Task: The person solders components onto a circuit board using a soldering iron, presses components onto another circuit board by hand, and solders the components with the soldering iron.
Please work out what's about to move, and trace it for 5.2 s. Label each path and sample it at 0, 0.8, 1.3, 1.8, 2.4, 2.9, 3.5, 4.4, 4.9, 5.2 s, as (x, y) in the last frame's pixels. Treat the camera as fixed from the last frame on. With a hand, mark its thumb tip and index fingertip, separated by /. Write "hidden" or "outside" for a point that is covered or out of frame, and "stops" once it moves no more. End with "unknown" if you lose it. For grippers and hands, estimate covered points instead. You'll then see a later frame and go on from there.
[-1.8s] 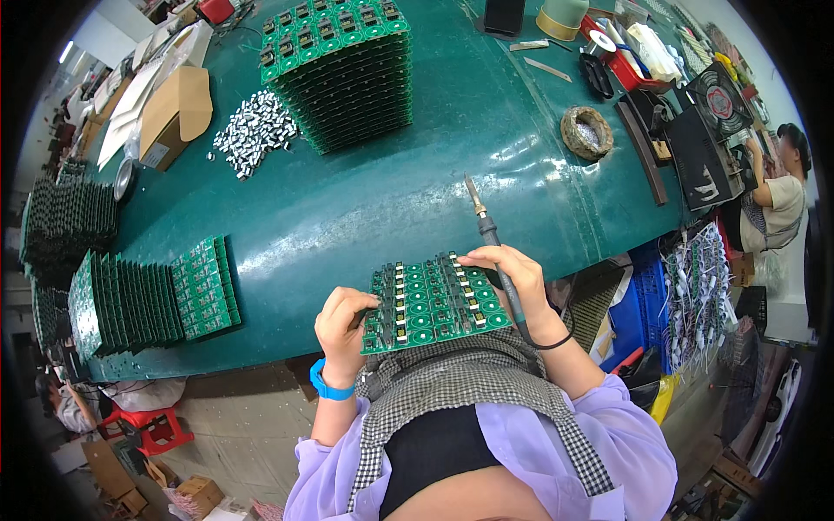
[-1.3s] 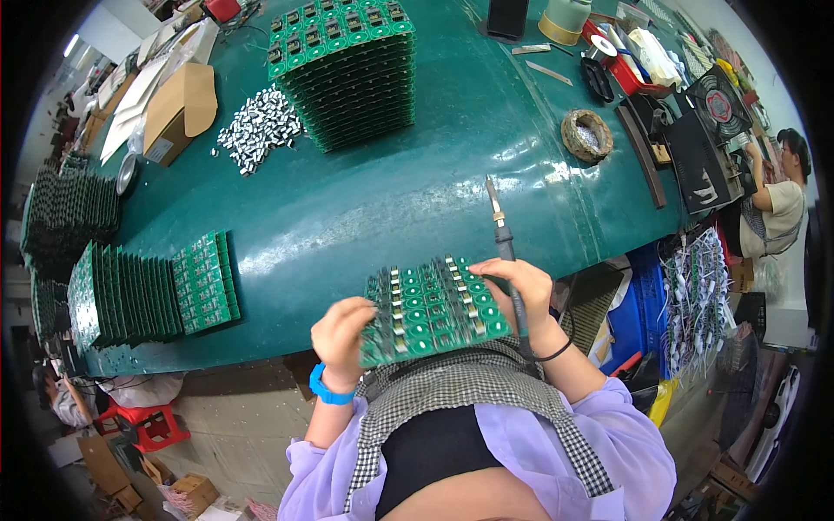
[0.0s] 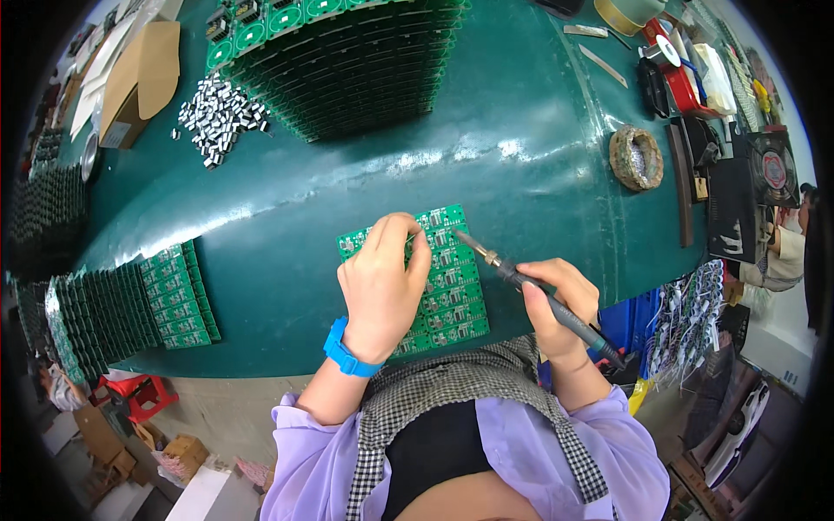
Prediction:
gray soldering iron: (537, 292) (523, 287) (528, 308) (523, 311) (529, 323) (525, 331) (527, 339) (526, 355) (536, 367) (529, 367)
thin solder wire: (429, 231) (434, 225) (437, 239) (441, 243) (441, 259) (446, 264) (446, 277) (450, 293) (454, 311) (451, 307)
left hand: (417, 236)/(412, 232) (423, 236)/(421, 231) (424, 251)/(423, 243) (431, 255)/(433, 247) (429, 269)/(431, 262) (436, 271)/(435, 268) (437, 285)/(439, 281) (441, 300)/(442, 296) (443, 313)/(441, 314) (442, 315)/(443, 313)
right hand: (521, 286)/(524, 267) (502, 275)/(505, 257) (513, 295)/(513, 279) (506, 299)/(507, 285) (517, 310)/(514, 296) (511, 319)/(509, 305) (515, 327)/(511, 316) (517, 341)/(515, 331) (530, 354)/(526, 344) (523, 358)/(518, 345)

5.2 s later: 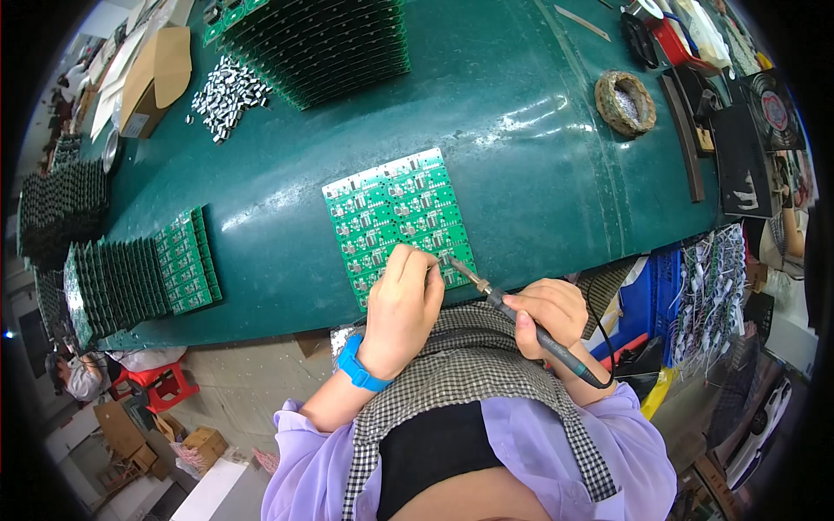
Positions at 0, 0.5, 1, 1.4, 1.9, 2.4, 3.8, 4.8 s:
gray soldering iron: (525, 322) (532, 328) (539, 314) (531, 331) (541, 339) (533, 329) (444, 247) (458, 259)
thin solder wire: (442, 260) (446, 266) (443, 276) (446, 276) (437, 292) (176, 263) (367, 187) (367, 206)
left hand: (433, 270)/(433, 265) (431, 274)/(430, 270) (432, 284)/(433, 279) (436, 285)/(435, 280) (426, 299)/(424, 293) (178, 267)/(178, 265) (361, 200)/(358, 197) (361, 219)/(356, 214)
right hand: (518, 312)/(512, 298) (521, 316)/(516, 303) (530, 309)/(527, 294) (522, 318)/(519, 307) (537, 329)/(535, 317) (533, 326)/(536, 312) (432, 231)/(427, 215) (449, 244)/(442, 229)

